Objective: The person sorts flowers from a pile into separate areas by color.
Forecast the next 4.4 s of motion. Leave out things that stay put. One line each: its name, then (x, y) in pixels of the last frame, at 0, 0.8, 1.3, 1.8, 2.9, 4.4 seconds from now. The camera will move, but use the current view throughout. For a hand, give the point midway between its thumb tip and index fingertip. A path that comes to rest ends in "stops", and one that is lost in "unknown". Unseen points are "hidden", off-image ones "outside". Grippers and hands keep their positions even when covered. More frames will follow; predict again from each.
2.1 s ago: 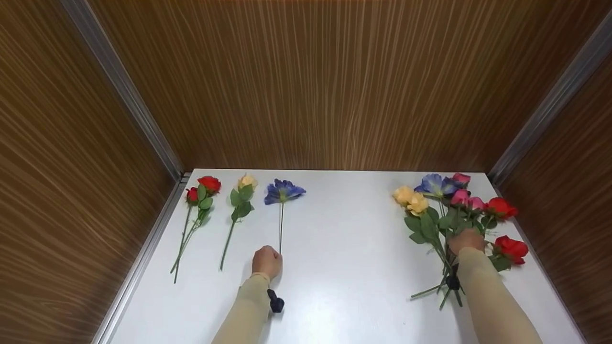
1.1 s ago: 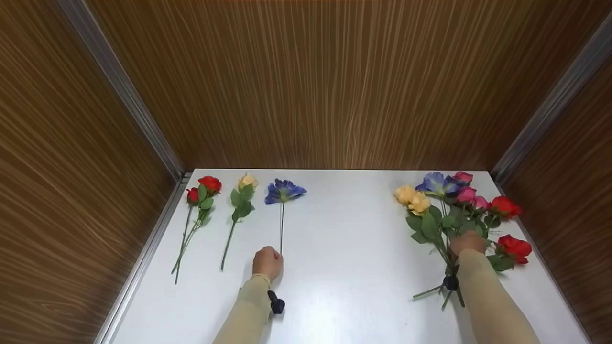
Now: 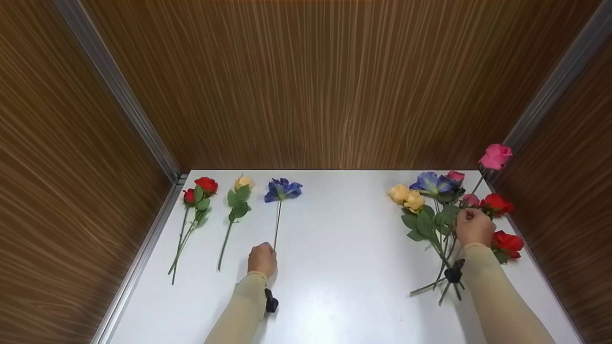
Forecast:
pink rose with bare stem: (482, 178) (453, 176) (402, 184) (374, 193) (346, 197) (322, 207)
left hand: (280, 251) (306, 244) (344, 254) (359, 262) (345, 256) (332, 251)
right hand: (467, 209) (431, 204) (391, 218) (366, 228) (378, 229) (460, 269)

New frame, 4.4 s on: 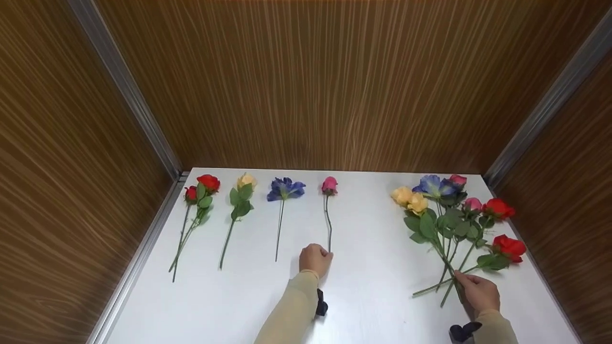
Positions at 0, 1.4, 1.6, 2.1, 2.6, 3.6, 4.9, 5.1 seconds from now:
large red rose with leaves: (492, 258) (497, 252) (498, 253) (499, 255) (500, 259) (509, 246) (401, 216) (399, 215)
left hand: (335, 252) (335, 252) (335, 252) (334, 253) (334, 253) (346, 259) (362, 284) (358, 282)
right hand: (463, 272) (466, 271) (467, 273) (467, 273) (464, 273) (466, 261) (377, 252) (375, 252)

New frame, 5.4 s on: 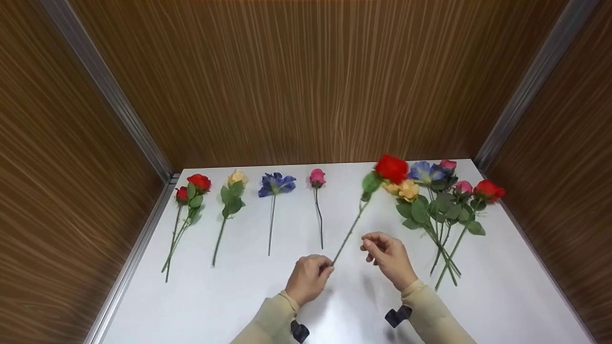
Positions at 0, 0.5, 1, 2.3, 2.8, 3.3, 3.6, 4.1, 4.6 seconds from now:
large red rose with leaves: (370, 194) (286, 175) (190, 173) (183, 203) stops
left hand: (338, 264) (272, 243) (189, 238) (172, 264) stops
right hand: (368, 238) (414, 238) (447, 240) (453, 244) (459, 244) (458, 245) (454, 250) (451, 253) (449, 256)

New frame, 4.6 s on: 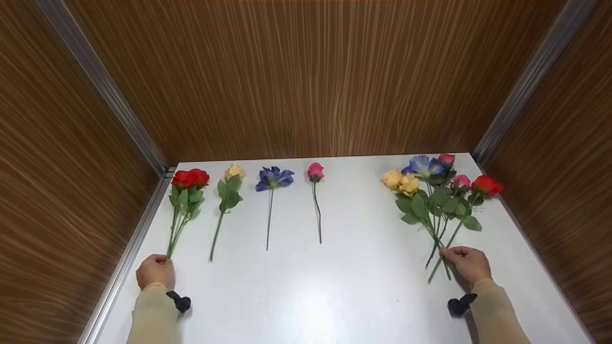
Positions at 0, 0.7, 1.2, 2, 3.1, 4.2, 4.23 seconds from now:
yellow rose with leaves: (407, 204) (409, 203) (413, 194) (375, 186) (357, 188) (232, 175) (230, 176)
left hand: (174, 258) (184, 239) (239, 227) (352, 260) (351, 266) (228, 249) (226, 249)
right hand: (447, 250) (447, 243) (431, 242) (369, 244) (351, 252) (407, 243) (406, 243)

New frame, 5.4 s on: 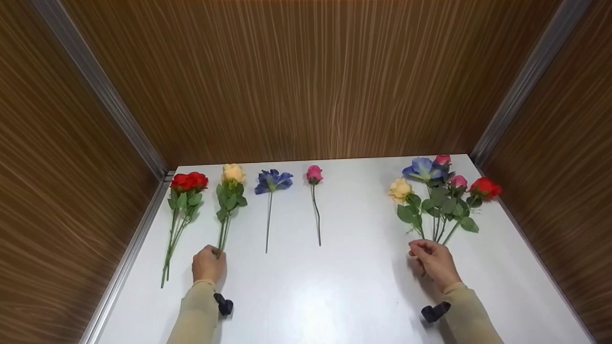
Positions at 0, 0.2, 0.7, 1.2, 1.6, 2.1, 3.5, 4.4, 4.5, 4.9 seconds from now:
pink rose with leaves: (449, 205) (449, 205) (449, 205) (449, 205) (447, 203) (446, 201) (393, 183) (358, 189) stops
left hand: (227, 250) (228, 250) (226, 250) (225, 249) (226, 250) (226, 250) (332, 242) (350, 255) stops
right hand: (415, 242) (423, 238) (442, 229) (446, 233) (447, 235) (446, 230) (389, 218) (356, 229) stops

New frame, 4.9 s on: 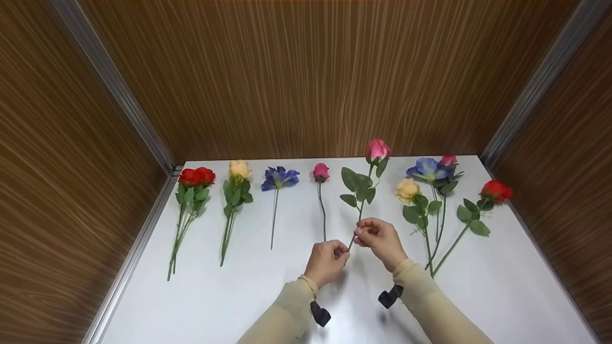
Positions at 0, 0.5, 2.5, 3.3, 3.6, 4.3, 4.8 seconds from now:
pink rose with leaves: (366, 186) (330, 185) (325, 202) stops
left hand: (353, 251) (336, 244) (330, 247) stops
right hand: (361, 227) (410, 225) unknown

